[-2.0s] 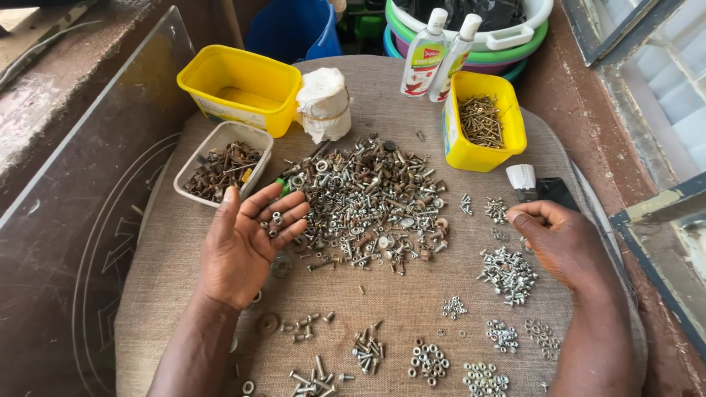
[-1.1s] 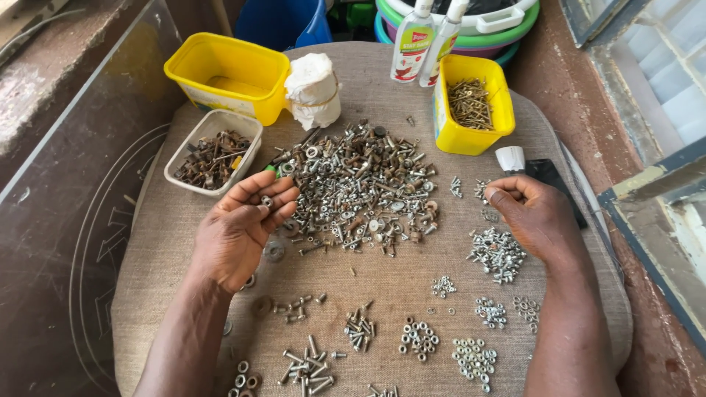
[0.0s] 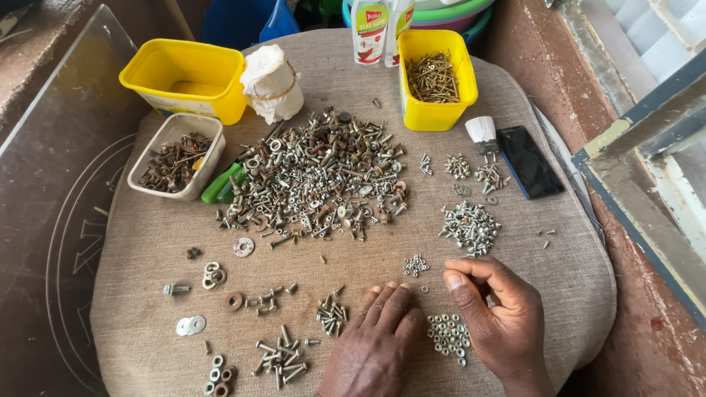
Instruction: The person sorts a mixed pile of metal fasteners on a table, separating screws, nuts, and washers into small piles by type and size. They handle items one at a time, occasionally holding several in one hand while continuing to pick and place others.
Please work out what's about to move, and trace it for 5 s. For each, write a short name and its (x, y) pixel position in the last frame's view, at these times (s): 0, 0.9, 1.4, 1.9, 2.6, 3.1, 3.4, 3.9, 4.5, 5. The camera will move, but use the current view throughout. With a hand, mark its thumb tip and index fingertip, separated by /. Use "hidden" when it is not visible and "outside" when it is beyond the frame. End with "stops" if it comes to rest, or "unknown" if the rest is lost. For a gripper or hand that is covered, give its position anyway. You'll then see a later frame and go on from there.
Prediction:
right hand: (450, 278)/(447, 266) (477, 272)/(478, 257) (487, 275)/(480, 264) (457, 229)/(452, 221) (412, 202)/(412, 207) (440, 185)/(425, 181) (419, 197)/(409, 192) (397, 211)/(398, 211) (396, 215)/(393, 209) (434, 193)/(427, 186)

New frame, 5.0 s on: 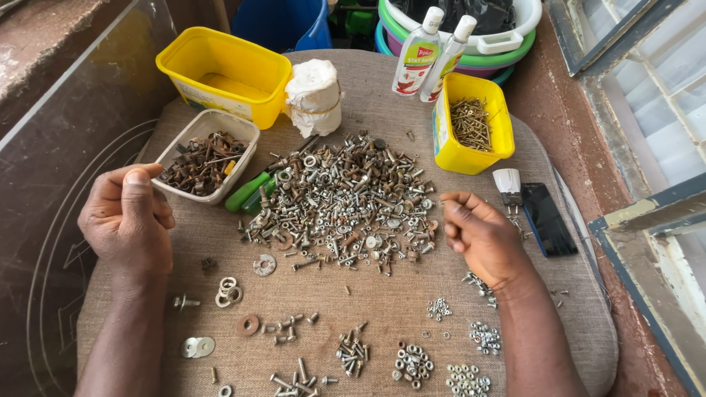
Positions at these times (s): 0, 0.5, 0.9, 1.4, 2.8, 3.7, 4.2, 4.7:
right hand: (450, 212)/(443, 204) (416, 232)/(415, 231) (434, 220)/(430, 218) (410, 212)/(407, 219) (426, 221)/(417, 217) (453, 199)/(437, 199) (406, 253)/(389, 247) (405, 250)/(398, 249)

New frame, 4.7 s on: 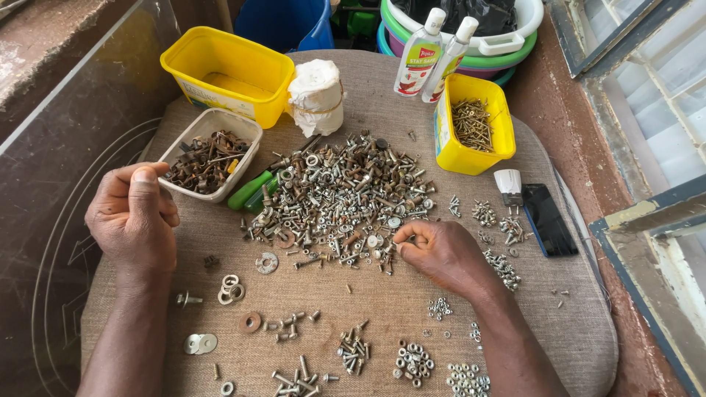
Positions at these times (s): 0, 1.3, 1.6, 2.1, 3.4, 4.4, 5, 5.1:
handful of small silver screws: hidden hidden (424, 234) (421, 226) (397, 230) hidden hidden hidden
left hand: (144, 168)/(163, 170) (140, 167)/(159, 172) (142, 169)/(161, 172) (218, 175)/(228, 168) (343, 228)/(349, 228) (361, 241)/(368, 225) (309, 198)/(322, 184) (309, 199)/(319, 185)
right hand: (405, 249)/(398, 249) (407, 243)/(404, 237) (409, 240)/(404, 237) (412, 235)/(400, 228) (406, 237)/(394, 226) (370, 244)/(363, 230) (403, 247)/(392, 239) (402, 253)/(392, 245)

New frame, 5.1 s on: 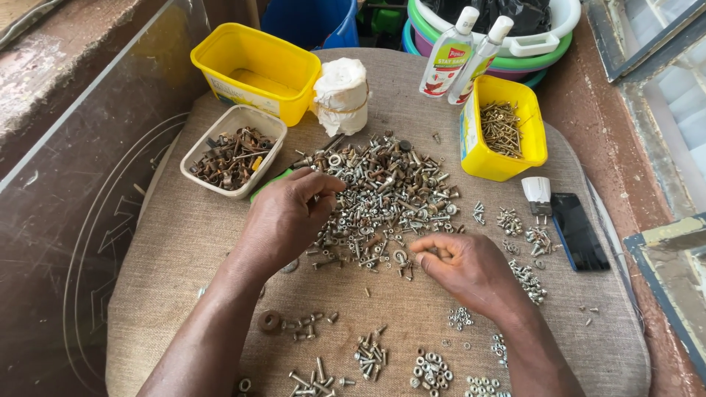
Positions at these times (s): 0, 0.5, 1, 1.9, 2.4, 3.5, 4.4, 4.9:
handful of small silver screws: hidden (441, 238) (445, 229) (545, 230) (559, 236) (499, 270) hidden hidden
left hand: (332, 202)/(342, 188) (332, 200)/(344, 190) (335, 204)/(345, 192) (333, 209)/(334, 202) (334, 209)/(335, 201) (335, 199)/(337, 191) (334, 196)/(339, 186) (350, 189)/(352, 179)
right hand: (424, 262)/(413, 252) (431, 249)/(422, 240) (432, 233)/(425, 227) (623, 200)/(554, 198) (624, 202)/(563, 203) (469, 255)/(473, 242) (433, 241)/(428, 242) (440, 235)/(444, 236)

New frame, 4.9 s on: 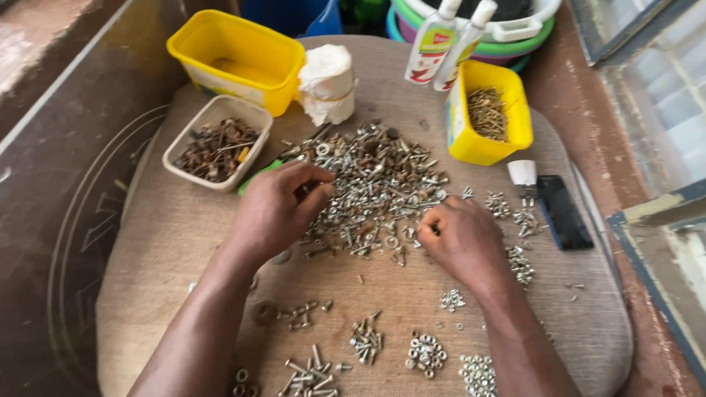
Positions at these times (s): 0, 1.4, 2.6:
slim silver bolt: hidden (381, 315) (363, 335)
right hand: (424, 230)/(428, 232) (385, 319)/(385, 323) (375, 332)/(377, 337)

